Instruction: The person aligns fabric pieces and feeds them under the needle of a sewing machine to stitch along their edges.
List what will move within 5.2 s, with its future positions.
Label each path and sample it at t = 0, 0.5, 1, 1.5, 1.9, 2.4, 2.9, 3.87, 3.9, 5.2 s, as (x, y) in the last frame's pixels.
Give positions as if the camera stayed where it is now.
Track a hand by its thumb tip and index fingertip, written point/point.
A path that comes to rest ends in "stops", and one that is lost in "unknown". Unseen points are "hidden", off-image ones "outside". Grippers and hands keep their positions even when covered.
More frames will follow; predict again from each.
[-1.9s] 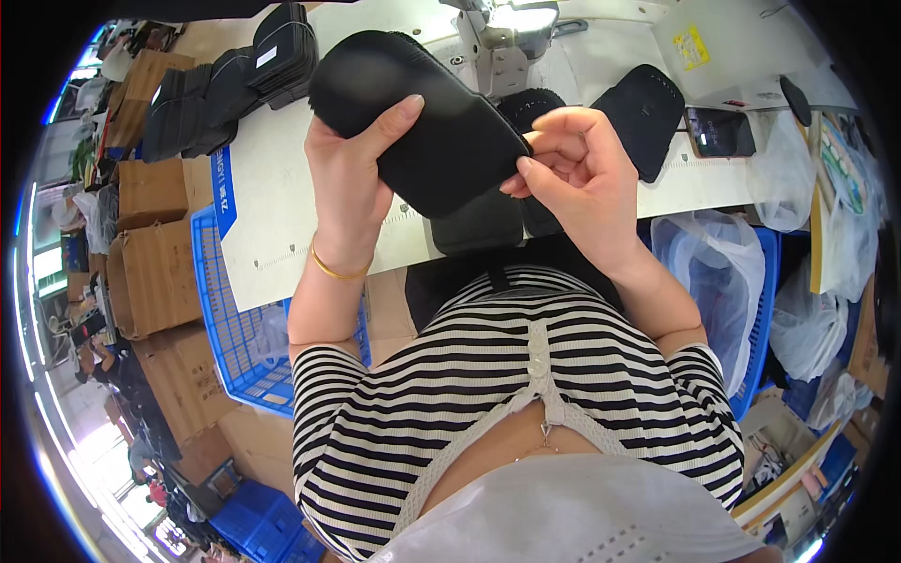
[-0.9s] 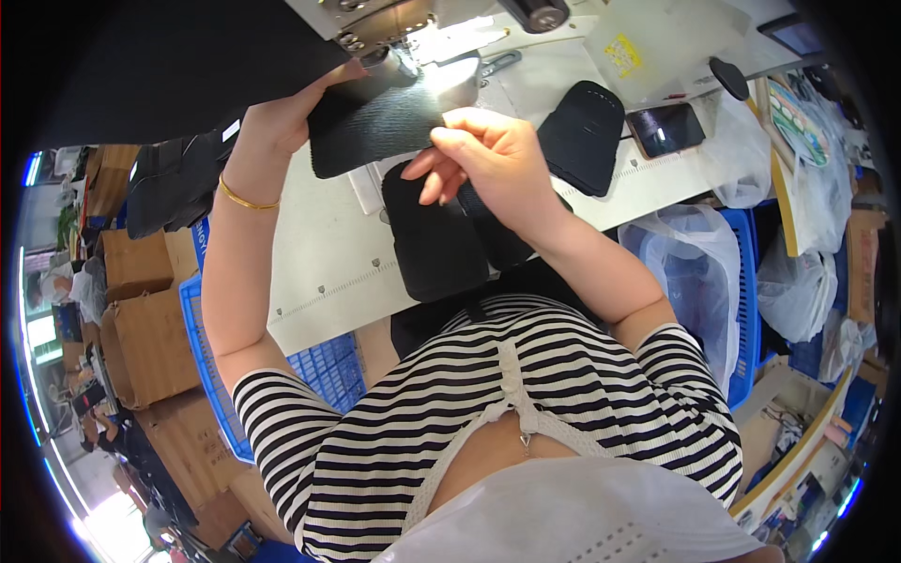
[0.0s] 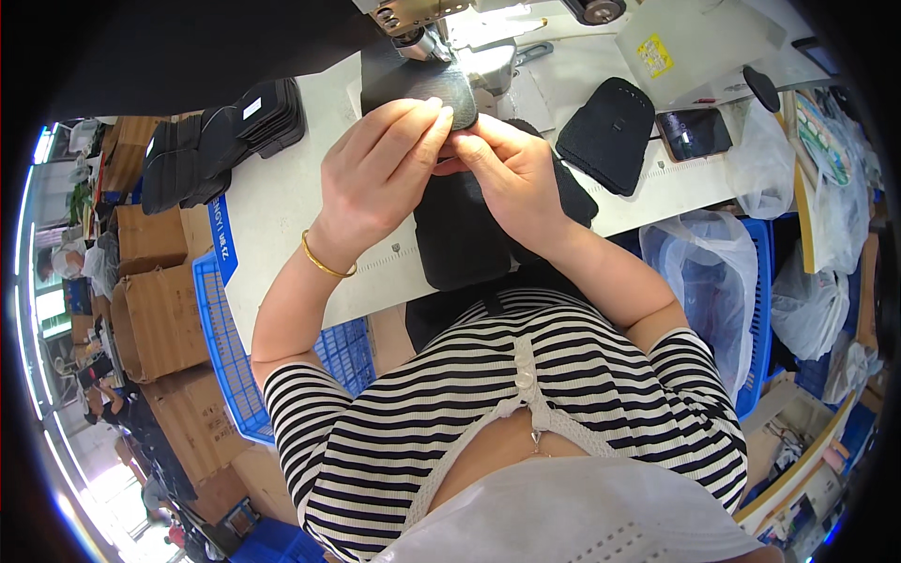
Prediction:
black layered fabric piece: (415, 84) (403, 76) (374, 61) (357, 68) (379, 52) (401, 71) (349, 135) (416, 114) (412, 111) (322, 116)
left hand: (427, 145)/(443, 115) (424, 142)/(436, 108) (416, 113)/(429, 80) (431, 107)/(430, 91) (414, 107)/(421, 80) (398, 126)/(427, 89) (449, 145)/(456, 104) (453, 170)/(468, 146) (449, 165)/(462, 141) (430, 109)/(438, 76)
right hand: (458, 136)/(427, 126) (447, 140)/(415, 119) (428, 130)/(402, 86) (435, 131)/(411, 86) (448, 132)/(422, 96) (422, 137)/(397, 135) (466, 137)/(446, 144) (486, 154)/(487, 179) (485, 152)/(486, 177) (464, 125)/(447, 144)

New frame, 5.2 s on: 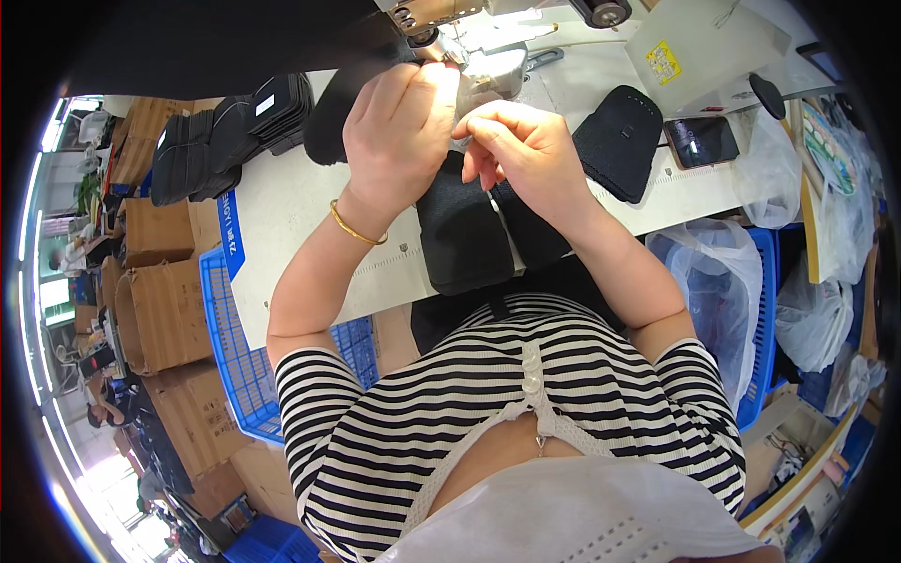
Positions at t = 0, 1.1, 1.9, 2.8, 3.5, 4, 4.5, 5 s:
black layered fabric piece: (335, 113) (397, 92) (383, 73) hidden hidden hidden hidden hidden
black layered fabric piece: (465, 228) (465, 228) (465, 228) (465, 228) (478, 221) (420, 162) (392, 160) (426, 113)
left hand: (441, 109)/(450, 77) (440, 149)/(457, 104) (452, 116)/(463, 88) (368, 11)/(365, 17) (484, 219)/(447, 170) (420, 155)/(417, 134) (386, 143)/(368, 125) (417, 65)/(397, 44)
right hand: (474, 126)/(457, 145) (459, 149)/(462, 163) (472, 104)/(464, 118) (490, 157)/(487, 134) (549, 186)/(568, 148) (502, 153)/(487, 150) (500, 186)/(498, 176) (493, 125)/(480, 138)

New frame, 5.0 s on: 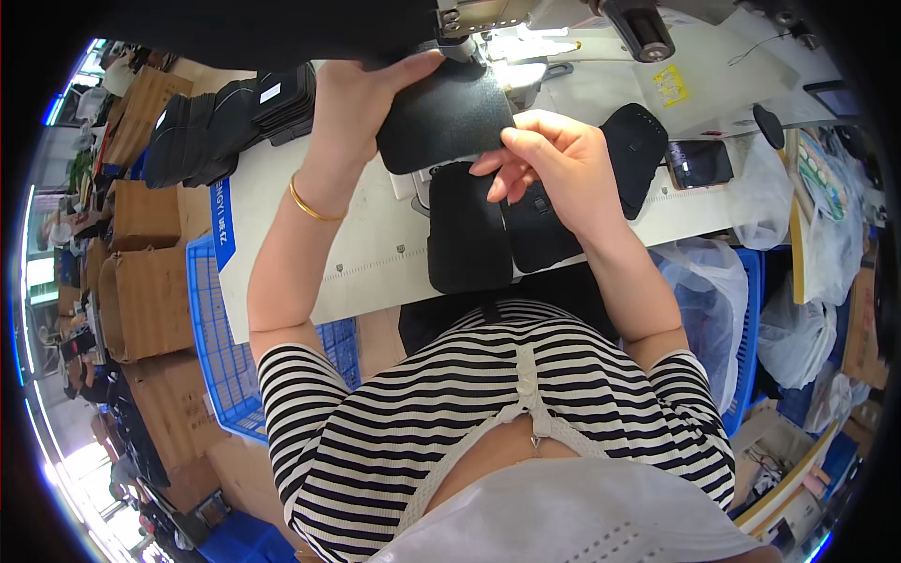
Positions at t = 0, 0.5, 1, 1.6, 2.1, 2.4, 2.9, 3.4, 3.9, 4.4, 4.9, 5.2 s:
black layered fabric piece: (443, 115) (436, 109) (466, 108) (459, 93) (443, 87) (441, 85) (436, 73) (406, 58) (398, 59) (444, 98) (421, 94) (435, 117)
left hand: (436, 67)/(417, 44) (419, 49)/(414, 38) (463, 150)/(456, 93) (460, 153)/(470, 107) (453, 145)/(473, 119) (450, 149)/(472, 117) (445, 134)/(467, 103) (448, 112)/(463, 78) (457, 121)/(468, 85) (417, 105)/(445, 72) (459, 152)/(481, 113) (453, 188)/(481, 160)
right hand: (507, 134)/(491, 145) (495, 126)/(482, 136) (488, 136)/(477, 125) (487, 145)/(462, 129) (485, 152)/(452, 131) (479, 157)/(449, 131) (477, 147)/(442, 113) (466, 133)/(442, 86) (470, 138)/(445, 89) (474, 137)/(457, 101) (490, 149)/(464, 134) (498, 174)/(477, 181)

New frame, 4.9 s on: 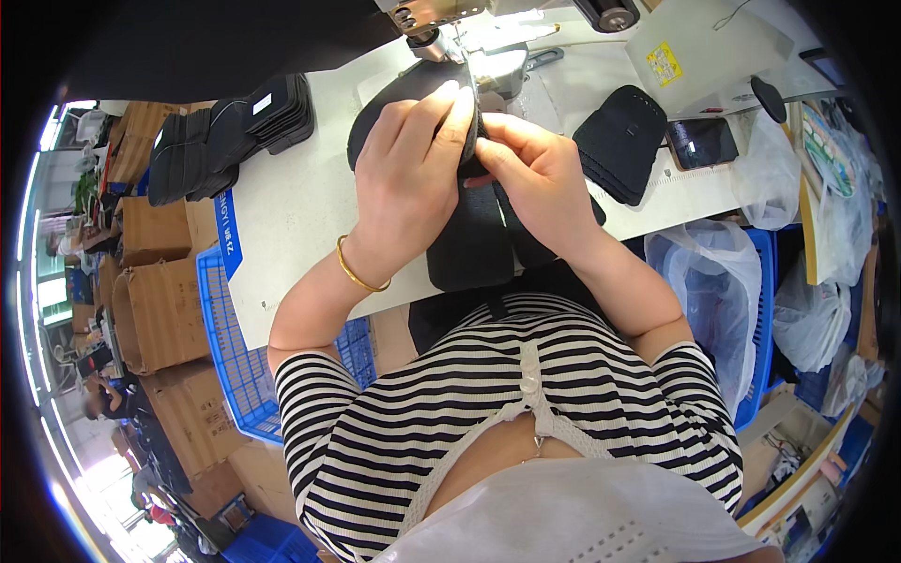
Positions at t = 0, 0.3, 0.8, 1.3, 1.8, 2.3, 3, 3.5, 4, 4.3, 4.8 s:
black layered fabric piece: (401, 93) (417, 114) (419, 118) (417, 102) (357, 82) (327, 101) (416, 74) (407, 95) (389, 75) (375, 74) (428, 111)
left hand: (448, 147)/(466, 105) (445, 183)/(469, 153) (453, 190)/(480, 159) (452, 153)/(471, 132) (437, 111)/(457, 97) (434, 93)/(448, 72) (406, 117)/(440, 83) (448, 155)/(467, 115) (458, 134)/(470, 97) (457, 122)/(468, 86) (391, 106)/(353, 70)
right hand: (479, 142)/(452, 128) (489, 166)/(469, 174) (487, 161)/(486, 181) (502, 142)/(486, 160) (491, 101)/(472, 122) (495, 114)/(476, 126) (440, 128)/(433, 145) (474, 128)/(468, 143) (476, 119)/(461, 121) (475, 102)/(457, 118) (475, 106)/(450, 109)

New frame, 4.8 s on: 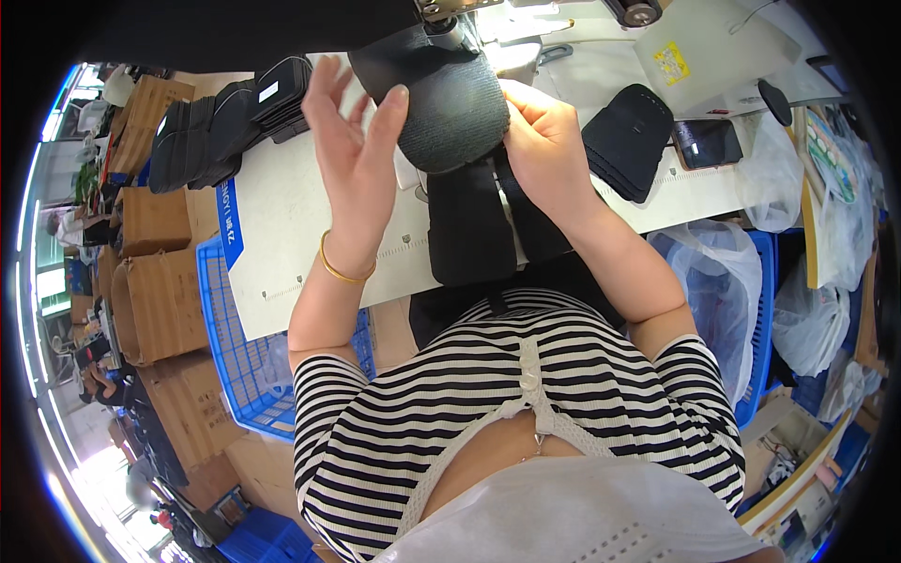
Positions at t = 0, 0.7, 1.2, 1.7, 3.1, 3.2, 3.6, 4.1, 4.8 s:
black layered fabric piece: (439, 101) (385, 30) hidden hidden hidden hidden hidden hidden hidden
black layered fabric piece: (469, 225) (469, 225) (480, 211) (419, 165) (430, 91) (429, 88) (457, 81) (440, 75) (414, 40)
left hand: (404, 94)/(365, 57) (389, 49)/(359, 44) (476, 204)/(434, 161) (411, 148)/(392, 119) (405, 35)/(400, 25) (409, 36)/(396, 23) (452, 125)/(450, 84) (449, 137)/(469, 108) (441, 101)/(461, 66)
right hand: (487, 98)/(461, 100) (551, 197)/(582, 152) (574, 181)/(587, 159) (521, 191)/(516, 177) (484, 112)/(468, 117) (479, 112)/(465, 115) (494, 123)/(470, 108) (480, 130)/(450, 137) (463, 97)/(432, 86)

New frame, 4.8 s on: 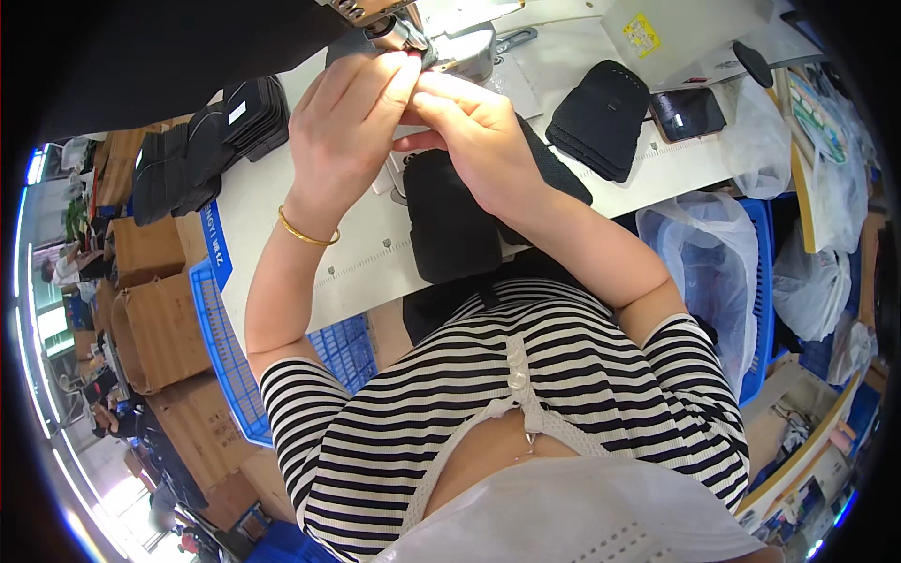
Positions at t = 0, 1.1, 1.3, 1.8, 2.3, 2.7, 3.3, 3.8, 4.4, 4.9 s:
black layered fabric piece: (352, 48) (347, 58) (396, 59) (359, 103) (403, 113) (399, 98) (393, 110) (354, 92) (293, 97) (310, 119)
left hand: (398, 103)/(411, 65) (415, 91)/(419, 66) (386, 89)/(392, 60) (423, 142)/(441, 98) (466, 193)/(468, 180) (427, 155)/(444, 120) (444, 172)/(463, 143) (419, 136)/(436, 102) (401, 92)/(411, 64) (414, 94)/(413, 59)
right hand: (419, 96)/(387, 89) (432, 108)/(401, 89) (439, 105)/(413, 83) (456, 132)/(427, 128) (467, 149)/(457, 165) (473, 150)/(459, 161) (473, 146)/(466, 165) (461, 106)/(450, 135) (452, 92)/(433, 110) (450, 108)/(436, 124)

